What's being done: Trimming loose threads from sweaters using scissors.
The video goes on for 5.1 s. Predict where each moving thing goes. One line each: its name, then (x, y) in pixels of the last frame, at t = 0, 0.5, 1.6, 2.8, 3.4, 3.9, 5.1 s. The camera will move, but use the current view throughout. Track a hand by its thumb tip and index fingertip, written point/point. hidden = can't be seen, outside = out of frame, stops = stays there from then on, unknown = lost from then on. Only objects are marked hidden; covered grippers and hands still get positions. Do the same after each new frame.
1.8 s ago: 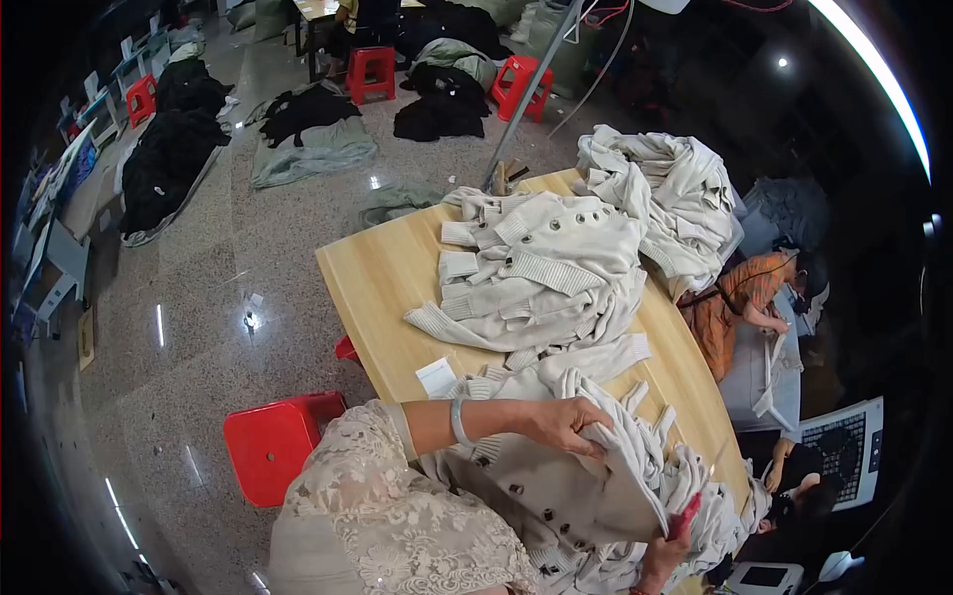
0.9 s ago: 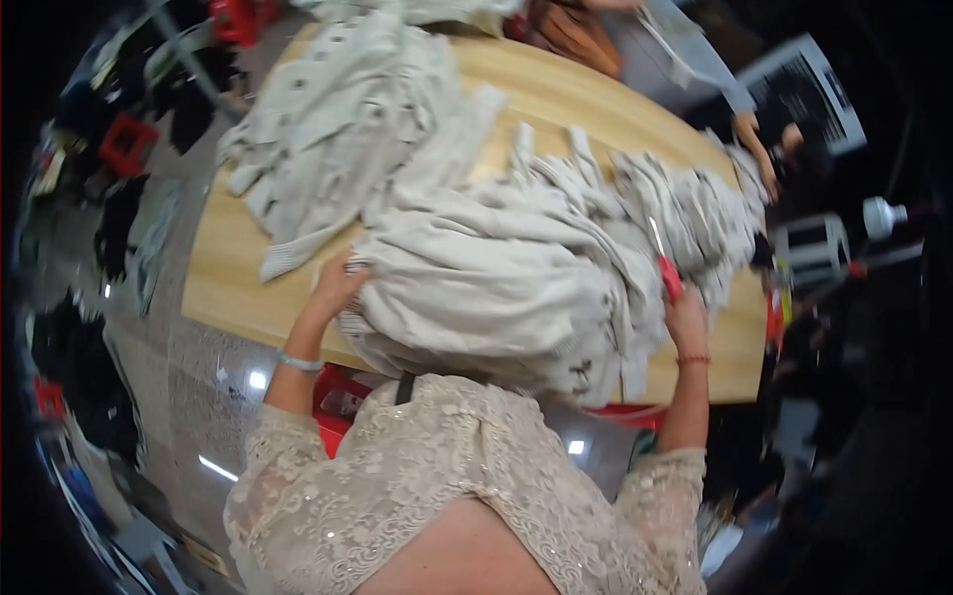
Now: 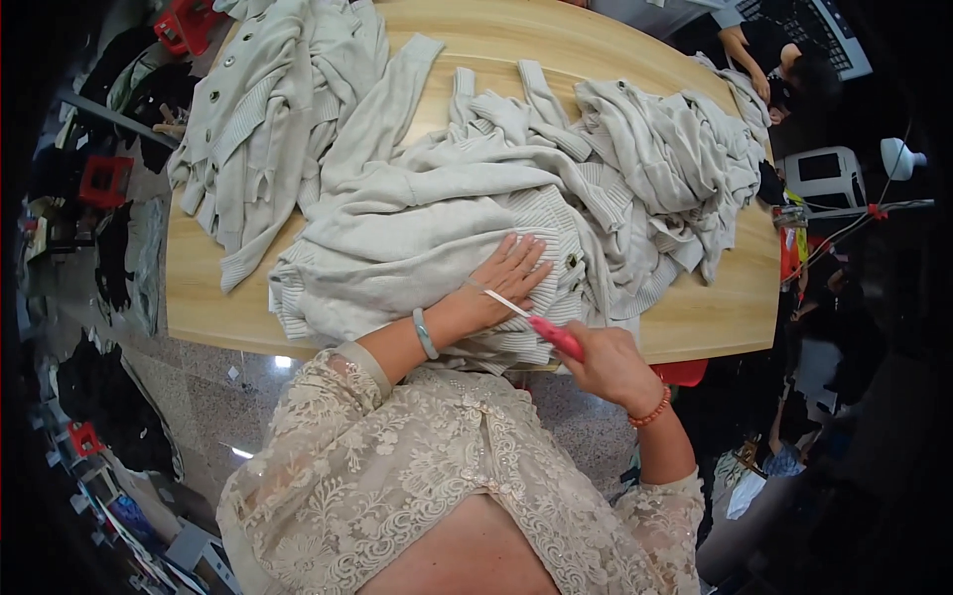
red air gun with metal nozzle: (554, 335) (611, 335) (375, 336) (491, 155) (544, 256) (495, 259) (516, 356)
cream buttoned cardigan: (424, 268) (424, 268) (424, 268) (410, 262) (419, 261) (423, 244) (426, 266)
left hand: (531, 304)/(550, 263) (529, 309)/(541, 267) (303, 287)/(301, 264) (277, 257)/(271, 232) (312, 262)/(287, 230) (276, 241)/(286, 216) (341, 326)/(336, 312)
right hand: (557, 353)/(566, 338) (609, 358)/(623, 347) (396, 346)/(403, 337) (478, 207)/(497, 170) (541, 289)/(543, 259) (464, 311)/(484, 269) (524, 370)/(520, 350)

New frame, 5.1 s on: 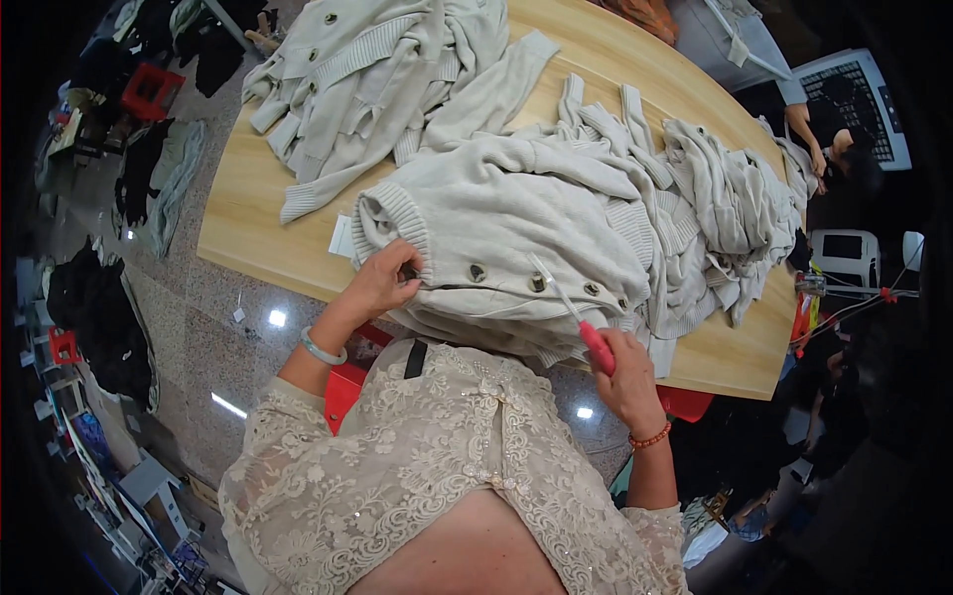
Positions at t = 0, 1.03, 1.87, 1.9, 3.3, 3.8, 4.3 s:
red air gun with metal nozzle: (594, 344) (550, 372) (613, 379) (614, 380) (643, 386) (655, 364) (751, 214)
cream buttoned cardigan: (506, 245) (516, 234) (536, 247) (538, 248) (538, 252) (530, 241) (552, 245)
left hand: (417, 280)/(416, 265) (488, 294)/(494, 277) (560, 297)/(572, 281) (556, 298)/(568, 283) (611, 311)/(618, 303) (613, 304)/(609, 305) (622, 333)/(626, 317)
right hand: (598, 359)/(600, 338) (548, 393)/(558, 375) (611, 396)/(619, 386) (612, 396)/(621, 387) (641, 398)/(646, 391) (652, 375)/(654, 376) (730, 230)/(745, 232)

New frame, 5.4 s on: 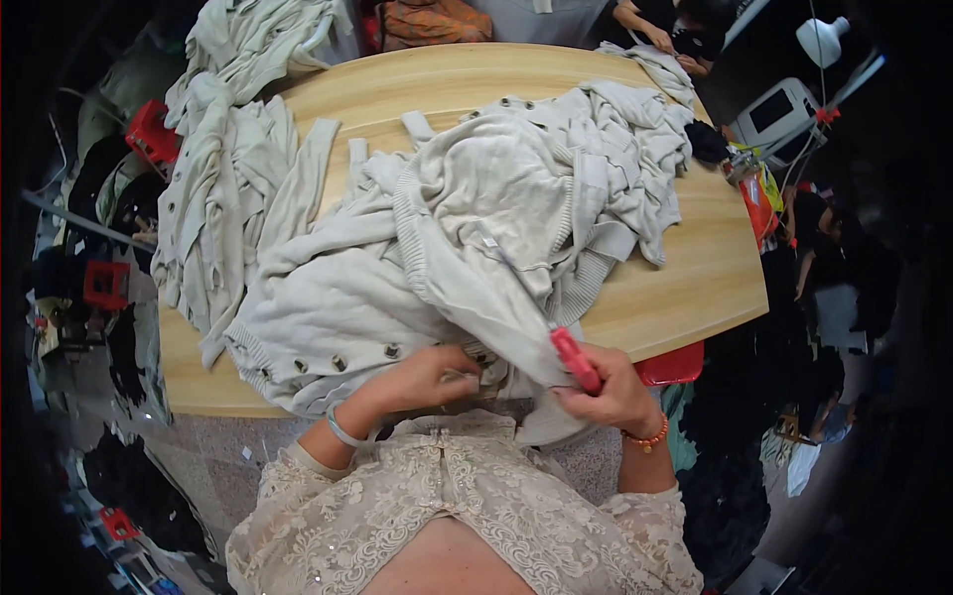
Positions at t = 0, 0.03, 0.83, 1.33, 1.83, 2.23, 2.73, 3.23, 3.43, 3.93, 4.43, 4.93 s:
red air gun with metal nozzle: (572, 357) (583, 357) (703, 385) (534, 387) (565, 329) (568, 300) (503, 268) (489, 244) (538, 257) (568, 331) (495, 326) (510, 334)
cream buttoned cardigan: (484, 238) (485, 239) (545, 250) (317, 249) (355, 298) (358, 287) (339, 298) (360, 289) stops
left hand: (472, 390)/(480, 372) (466, 367)/(471, 352) (460, 117)/(466, 122) (82, 238)/(96, 214) (287, 369)/(258, 349) (318, 377)/(323, 352) (229, 399)/(236, 393) (244, 364)/(245, 356) (277, 347)/(271, 332) (470, 331)/(480, 293) (471, 329)/(478, 292) (433, 325)/(404, 279)
right hand: (556, 398)/(557, 375) (565, 398)/(565, 376) (665, 407)/(674, 384) (533, 411)/(536, 391) (548, 358)/(553, 351) (549, 340)/(550, 326) (509, 304)/(498, 290) (490, 266)/(498, 256) (541, 278)/(553, 272) (569, 344)/(573, 327) (504, 342)/(510, 325) (508, 352)/(513, 330)

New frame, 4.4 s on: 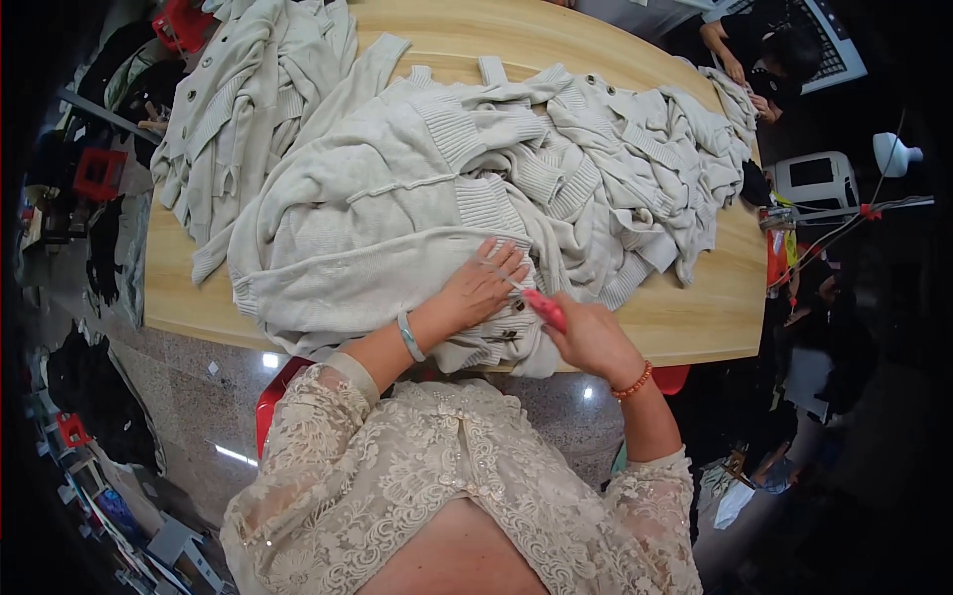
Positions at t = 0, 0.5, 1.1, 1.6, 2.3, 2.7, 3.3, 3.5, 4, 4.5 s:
red air gun with metal nozzle: (543, 308) (562, 322) (427, 301) (341, 332) (484, 269) (530, 229) (418, 94) (471, 102) (570, 236) (514, 125)
cream buttoned cardigan: (384, 220) (384, 220) (384, 220) (384, 220) (386, 218) (391, 218) (400, 217) (398, 225) (418, 224) (394, 232)
left hand: (505, 300)/(525, 265) (474, 289)/(456, 233) (338, 293)/(303, 250) (288, 311)/(257, 274) (303, 175)/(304, 182) (333, 247)/(335, 234) (330, 262)/(324, 240) (303, 169)/(302, 168) (349, 193)/(365, 175) (387, 341)/(397, 307)
right hand: (550, 327)/(559, 310) (557, 339)/(565, 318) (439, 321)/(440, 299) (363, 347)/(361, 328) (462, 279)/(474, 273) (501, 236)/(506, 256) (413, 128)/(438, 111) (453, 134)/(472, 132) (541, 247)/(553, 243) (483, 164)/(520, 154)

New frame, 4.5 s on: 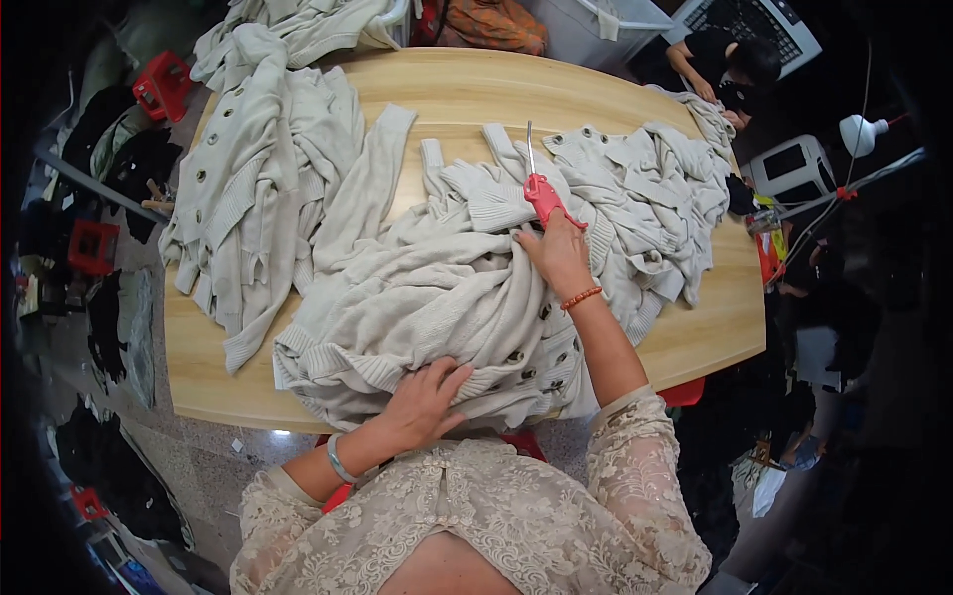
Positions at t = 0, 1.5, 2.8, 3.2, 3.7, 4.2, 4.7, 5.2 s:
red air gun with metal nozzle: (542, 198) (531, 419) (556, 427) (575, 423) (597, 418) (614, 408) (640, 359) (506, 234)
cream buttoned cardigan: (432, 305) (460, 305) (480, 297) (477, 294) (464, 293) (456, 283) (470, 314) (428, 325)
left hand: (458, 412)/(465, 381) (379, 385)/(381, 378) (487, 376)/(499, 365) (507, 356)/(509, 348) (536, 352)/(540, 345) (566, 337)/(564, 334) (499, 393)/(490, 381) (405, 393)/(364, 402)
right hand: (520, 238)/(550, 224) (542, 432)/(539, 413) (564, 438)/(568, 421) (578, 436)/(584, 424) (597, 430)/(604, 421) (613, 421)/(618, 411) (628, 363)/(633, 368) (509, 278)/(516, 250)

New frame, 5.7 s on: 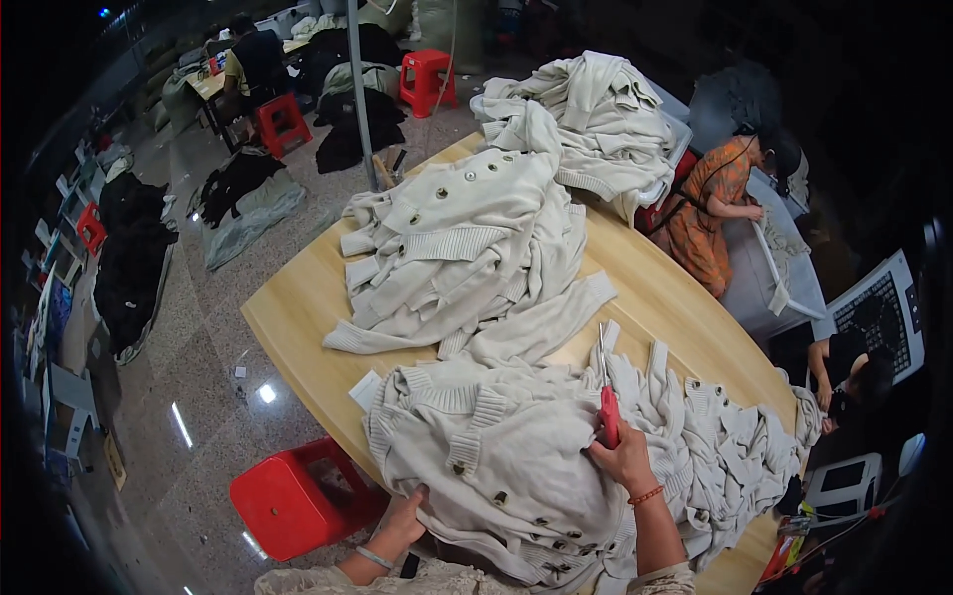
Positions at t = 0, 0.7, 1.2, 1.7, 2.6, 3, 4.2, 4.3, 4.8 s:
red air gun with metal nozzle: (609, 414) (528, 467) (509, 477) hidden hidden (581, 153) (538, 252) (514, 240) (663, 216)
cream buttoned cardigan: (514, 454) (425, 466) (356, 432) (421, 331) (502, 212) (496, 182) (503, 200) (492, 187) (500, 216)
stack of cream cardigans: (506, 476) (423, 468) (363, 434) (403, 355) (466, 238) (471, 209) (490, 228) (481, 224) (501, 242)
left hand: (417, 487)/(424, 476) (372, 515)/(393, 511) unknown
right hand: (586, 444)/(600, 426) (509, 513)/(511, 470) (458, 536)/(469, 480) unknown

